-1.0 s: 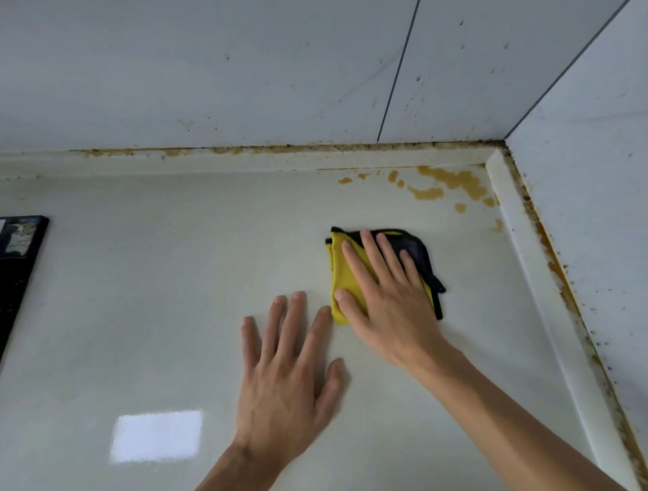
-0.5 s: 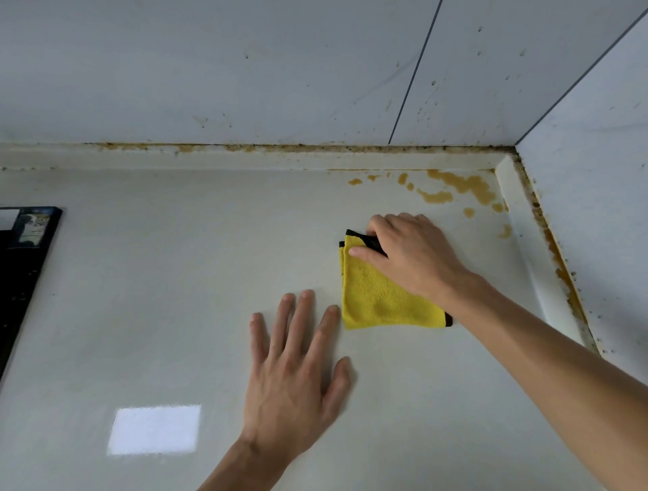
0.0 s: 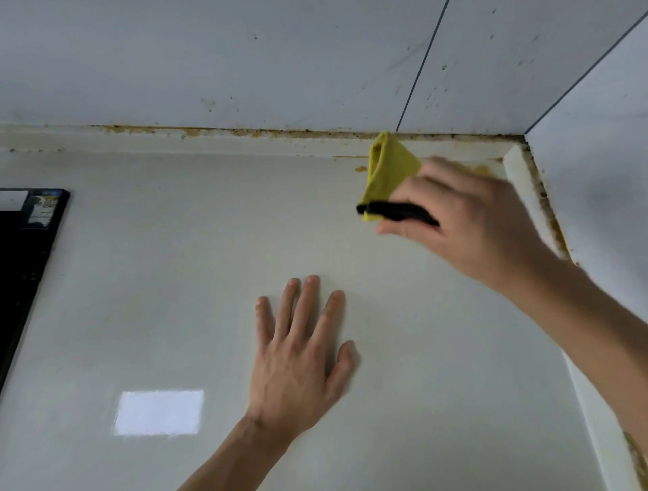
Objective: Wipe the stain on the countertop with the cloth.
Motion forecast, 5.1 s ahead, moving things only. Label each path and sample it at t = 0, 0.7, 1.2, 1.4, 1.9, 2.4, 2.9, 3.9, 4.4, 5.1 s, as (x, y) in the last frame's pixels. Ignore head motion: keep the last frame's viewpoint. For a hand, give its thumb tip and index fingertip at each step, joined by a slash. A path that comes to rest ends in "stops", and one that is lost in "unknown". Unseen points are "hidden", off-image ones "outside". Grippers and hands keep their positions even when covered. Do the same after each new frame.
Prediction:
yellow cloth with black trim: (393, 182) (378, 221) (394, 184) (365, 192) (446, 189) (474, 188) (478, 206) (425, 196) (438, 187) (446, 440)
left hand: (343, 342)/(330, 297) (342, 343)/(329, 298) (345, 343)/(332, 295) (343, 347)/(331, 297) (345, 347)/(331, 298) (345, 348)/(331, 297) (344, 348)/(330, 298) (343, 349)/(331, 297) (344, 346)/(330, 296) (317, 409)/(322, 376)
right hand: (379, 220)/(402, 203) (355, 245)/(353, 204) (369, 203)/(373, 166) (333, 216)/(336, 179) (411, 188)/(425, 162) (441, 191)/(452, 163) (444, 205)/(473, 181) (391, 209)/(402, 174) (405, 186)/(419, 160) (459, 415)/(466, 452)

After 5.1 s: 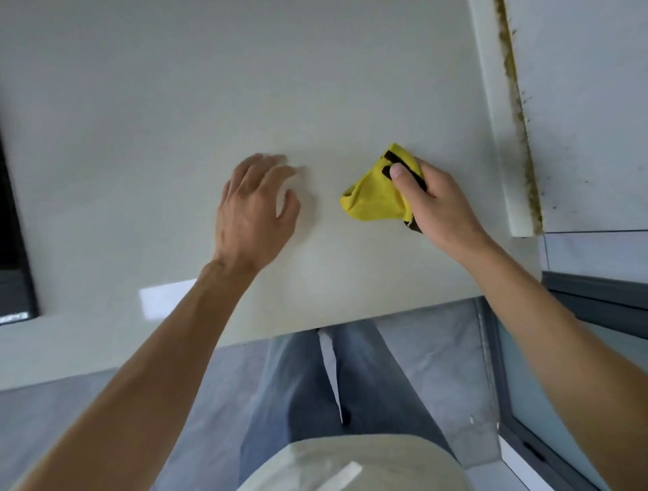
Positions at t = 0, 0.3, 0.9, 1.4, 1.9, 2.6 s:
yellow cloth with black trim: (385, 188) (400, 315) (423, 363) (343, 350) (195, 398) (32, 335)
left hand: (286, 192)/(288, 172) (266, 310)/(277, 298) (223, 411)/(231, 393) outside/(246, 484) outside outside
right hand: (394, 165)/(400, 194) (403, 295)/(407, 314) (422, 357)/(424, 355) (340, 344)/(340, 338) (189, 398)/(202, 387) (43, 336)/(28, 326)

